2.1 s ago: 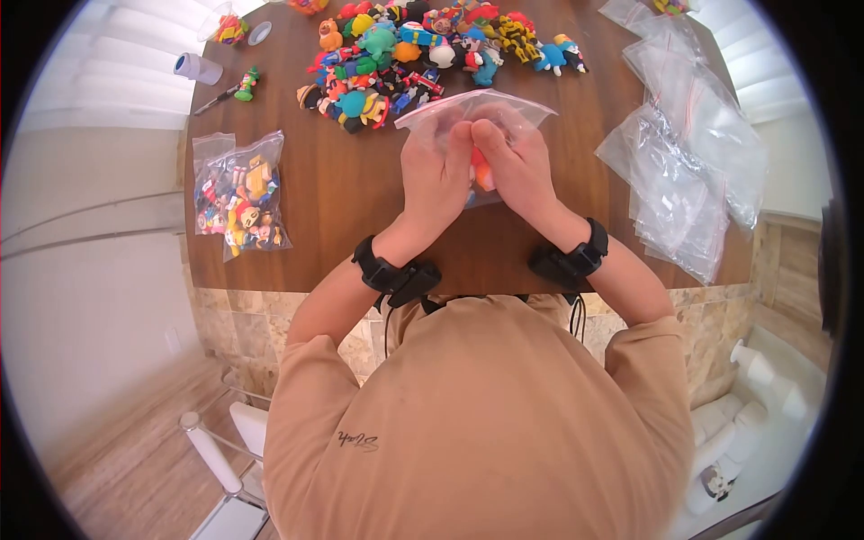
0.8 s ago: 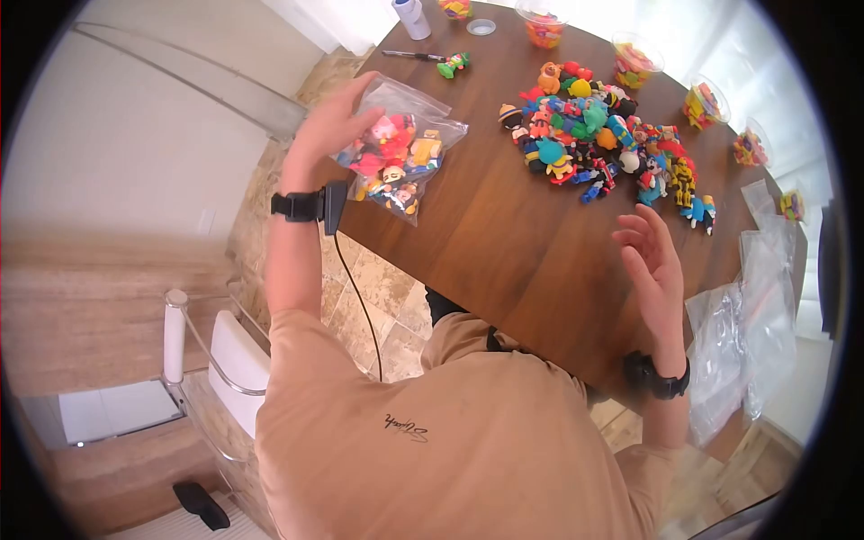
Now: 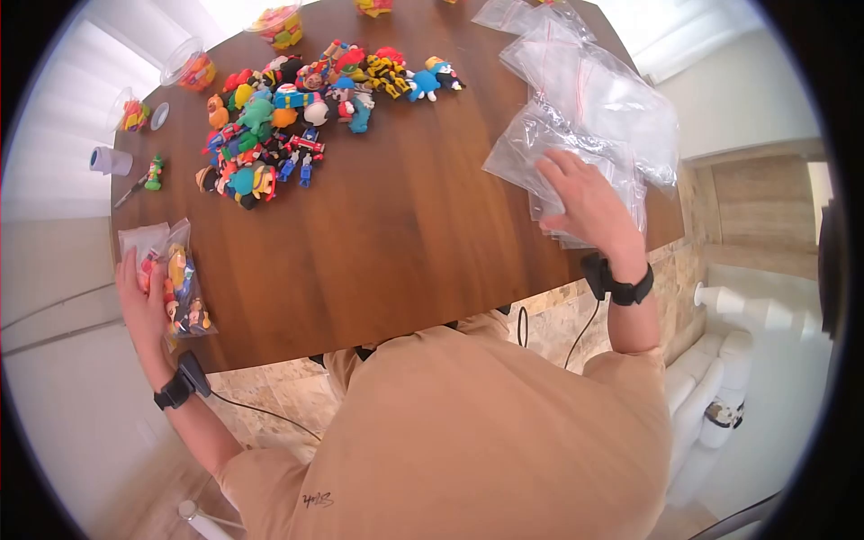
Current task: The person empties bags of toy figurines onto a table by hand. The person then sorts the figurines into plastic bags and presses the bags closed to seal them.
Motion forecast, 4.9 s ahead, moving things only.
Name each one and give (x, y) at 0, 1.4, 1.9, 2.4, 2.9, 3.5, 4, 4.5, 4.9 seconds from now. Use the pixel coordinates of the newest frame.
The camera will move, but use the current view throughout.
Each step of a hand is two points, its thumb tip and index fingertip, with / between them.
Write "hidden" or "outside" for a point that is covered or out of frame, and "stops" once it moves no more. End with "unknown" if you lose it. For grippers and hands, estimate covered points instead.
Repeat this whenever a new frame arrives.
clear zip bag: (556, 162) (289, 247) (268, 249) (244, 264) (253, 255) (240, 266) (264, 269) (261, 271) (253, 271)
red and blue robot figurine: (301, 157) (301, 157) (301, 157) (299, 162) (336, 173) (313, 238) (334, 254) (327, 258) (312, 238)
white and pink panda figurine: (316, 112) (316, 112) (316, 112) (316, 112) (316, 112) (316, 112) (326, 173) (342, 244) (312, 256)
left hand: (153, 268)/(134, 250) (273, 284)/(262, 276) (316, 265)/(315, 266) (269, 263)/(273, 264) (290, 248)/(295, 247) (284, 241)/(282, 232) (313, 253)/(309, 250) (298, 249)/(296, 247) (292, 253)/(291, 250)
right hand: (552, 204)/(545, 166) (321, 218)/(326, 231) (313, 245)/(318, 251) (316, 184)/(302, 184) (328, 184)/(314, 175) (315, 255)/(306, 245) (319, 116)/(301, 107) (332, 235)/(340, 235) (341, 164)/(325, 146)

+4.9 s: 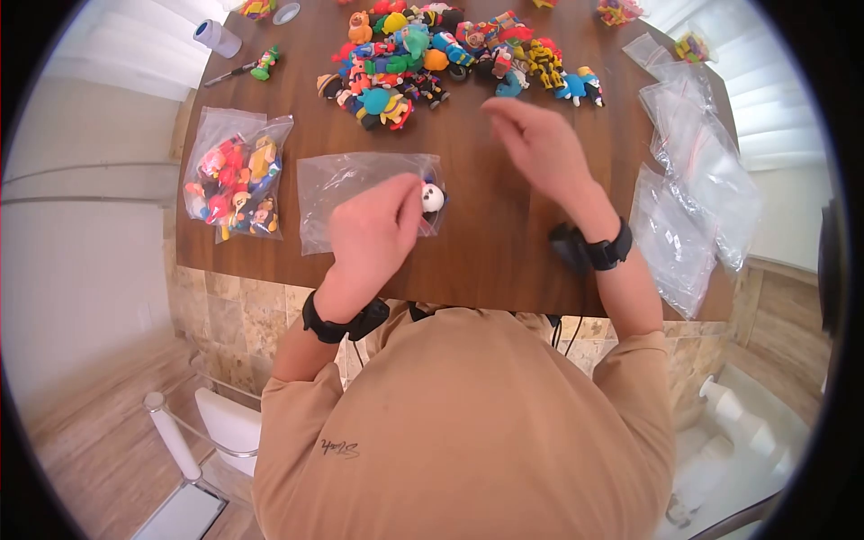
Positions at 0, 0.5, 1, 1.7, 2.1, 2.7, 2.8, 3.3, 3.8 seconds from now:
clear zip bag: (365, 189) (365, 184) (344, 186) (351, 173) (346, 174) (332, 160) (333, 162) (348, 163) (337, 159)
red and blue robot figurine: (429, 182) (426, 196) (419, 194) (410, 191) (411, 175) hidden hidden hidden hidden
white and pink panda figurine: (431, 198) (407, 180) hidden hidden hidden (331, 149) stops
blue, white and red figurine: (502, 62) (510, 72) (419, 187) hidden hidden hidden hidden hidden hidden
light blue dinosaur figurine: (512, 84) (512, 84) (512, 84) (518, 91) (449, 179) (358, 147) (358, 145) (405, 165) hidden
left hand: (416, 187)/(415, 184) (390, 175)/(389, 171) (404, 176)/(403, 168) (392, 172)/(391, 170) (395, 164)/(394, 160) (400, 155)/(395, 154) (396, 155)/(393, 154) (395, 155)/(392, 148) (383, 165)/(379, 159)
right hand: (493, 125)/(482, 102) (506, 95)/(506, 69) (417, 209)/(417, 183) (518, 120)/(511, 107) (470, 161)/(459, 156) (429, 199)/(397, 182) (429, 202)/(392, 184) (479, 126)/(469, 111) (552, 101)/(561, 76)

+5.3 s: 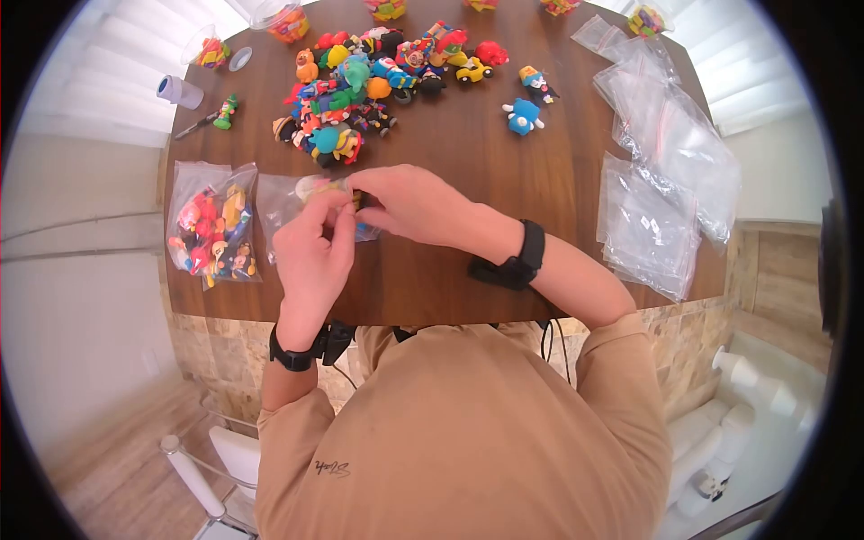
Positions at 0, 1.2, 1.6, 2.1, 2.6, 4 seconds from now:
clear zip bag: (311, 207) (282, 213) (284, 225) (292, 225) (295, 225) (311, 230)
white and pink panda figurine: (311, 188) (277, 193) (278, 218) (272, 215) (270, 212) hidden
yellow and black robot figurine: (354, 197) hidden hidden (266, 242) (264, 236) hidden
round blue figurine: (522, 116) (332, 215) (309, 214) (281, 214) (287, 216) (301, 216)
mint green figurine: (355, 73) (355, 73) (355, 73) (355, 73) (358, 77) (319, 245)
left hand: (343, 206)/(343, 202) (317, 218)/(311, 218) (322, 215)/(319, 213) (325, 220)/(322, 220) (323, 235)/(319, 232) (315, 206)/(302, 180)
right hand: (370, 220)/(355, 195) (353, 230)/(335, 194) (339, 231)/(331, 210) (361, 196)/(342, 195) (369, 90)/(356, 69) (342, 239)/(334, 246)

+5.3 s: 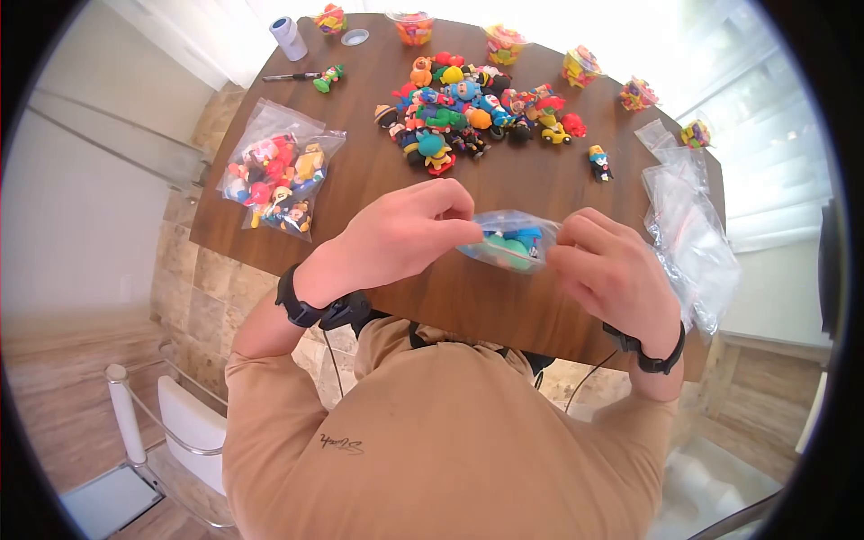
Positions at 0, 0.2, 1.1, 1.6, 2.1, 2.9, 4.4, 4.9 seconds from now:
clear zip bag: (509, 240) (514, 247) (553, 241) (548, 262) (532, 262) (549, 277) (543, 277) (544, 286)
red and blue robot figurine: (502, 227) (508, 229) (535, 223) (521, 253) hidden hidden hidden hidden
light blue dinosaur figurine: (527, 239) (528, 246) (561, 232) (552, 261) hidden hidden hidden hidden
mint green figurine: (505, 251) (501, 260) (542, 255) (538, 274) (524, 273) (530, 262) (543, 278) (539, 271)
left hand: (459, 235)/(477, 227) (465, 237)/(483, 232) (496, 236)/(505, 227) (482, 255)/(489, 246) (461, 243)/(488, 220) (541, 263)/(549, 255) (551, 273)/(563, 270) (549, 278)/(560, 276)
right hand: (564, 278)/(567, 271) (574, 277)/(575, 272) (615, 263)/(622, 257) (622, 296)/(619, 282) (599, 276)/(600, 263) (577, 276)/(584, 256) (576, 280)/(583, 277) (574, 285)/(582, 282)

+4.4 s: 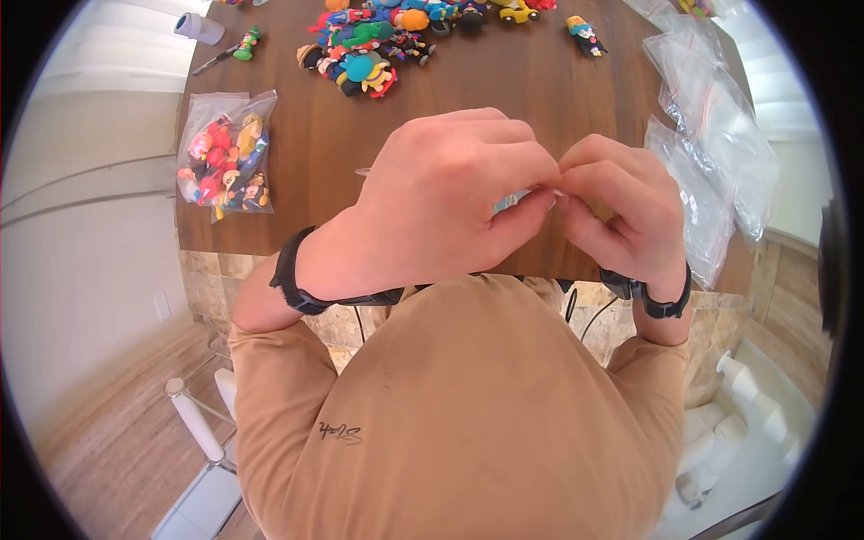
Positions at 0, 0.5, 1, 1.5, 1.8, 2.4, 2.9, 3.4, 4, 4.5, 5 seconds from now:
clear zip bag: (510, 201) (514, 213) (518, 197) (513, 202) (512, 205) (483, 185) (480, 181) (510, 179) (542, 206) (535, 206) (517, 198)
mint green figurine: (505, 204) (497, 196) (489, 188) (483, 187) (478, 192) (469, 202) (468, 198) (493, 196) (538, 211) (527, 222) (524, 218)
left hand: (523, 192)/(537, 187) (521, 199)/(532, 196) (508, 189)/(514, 175) (510, 185)/(516, 175) (511, 183)/(519, 171) (423, 177)/(425, 137) (405, 155)/(412, 145) (449, 159)/(456, 147) (532, 173)/(535, 164) (532, 173)/(538, 162) (524, 175)/(531, 162)
right hand: (563, 196)/(570, 192) (562, 204)/(570, 201) (568, 197)/(576, 194) (553, 189)/(559, 177) (548, 183)/(556, 174) (557, 186)/(567, 181) (576, 184)/(582, 178) (612, 176)/(618, 170) (560, 188)/(565, 166) (554, 180)/(567, 161) (549, 188)/(547, 162)

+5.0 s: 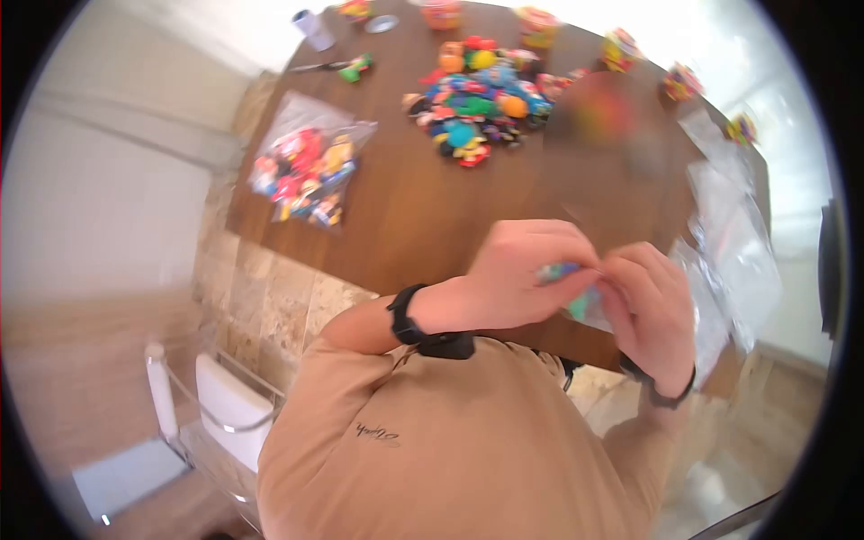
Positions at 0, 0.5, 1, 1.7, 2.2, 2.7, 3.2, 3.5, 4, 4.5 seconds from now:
clear zip bag: (578, 290) (657, 305) (652, 295) (589, 283) (586, 276) (579, 281) (576, 280) stops
mint green figurine: (579, 305) hidden hidden (586, 289) (589, 282) (582, 285) (583, 284) (579, 283) stops
left hand: (585, 274)/(594, 267) (563, 279)/(572, 270) (569, 270)/(570, 261) (576, 268)/(577, 263) (572, 260)/(579, 247) (575, 264)/(580, 254) (570, 267)/(576, 258) (569, 265)/(574, 255) (563, 260)/(570, 251) (563, 265)/(569, 259)
right hand: (601, 287)/(606, 270) (593, 312)/(603, 301) (593, 301)/(604, 291) (603, 294)/(612, 280) (606, 263)/(616, 257) (591, 276)/(603, 263) (591, 281)/(597, 265) (589, 274)/(598, 261) (588, 269)/(597, 260) (582, 273)/(589, 264)

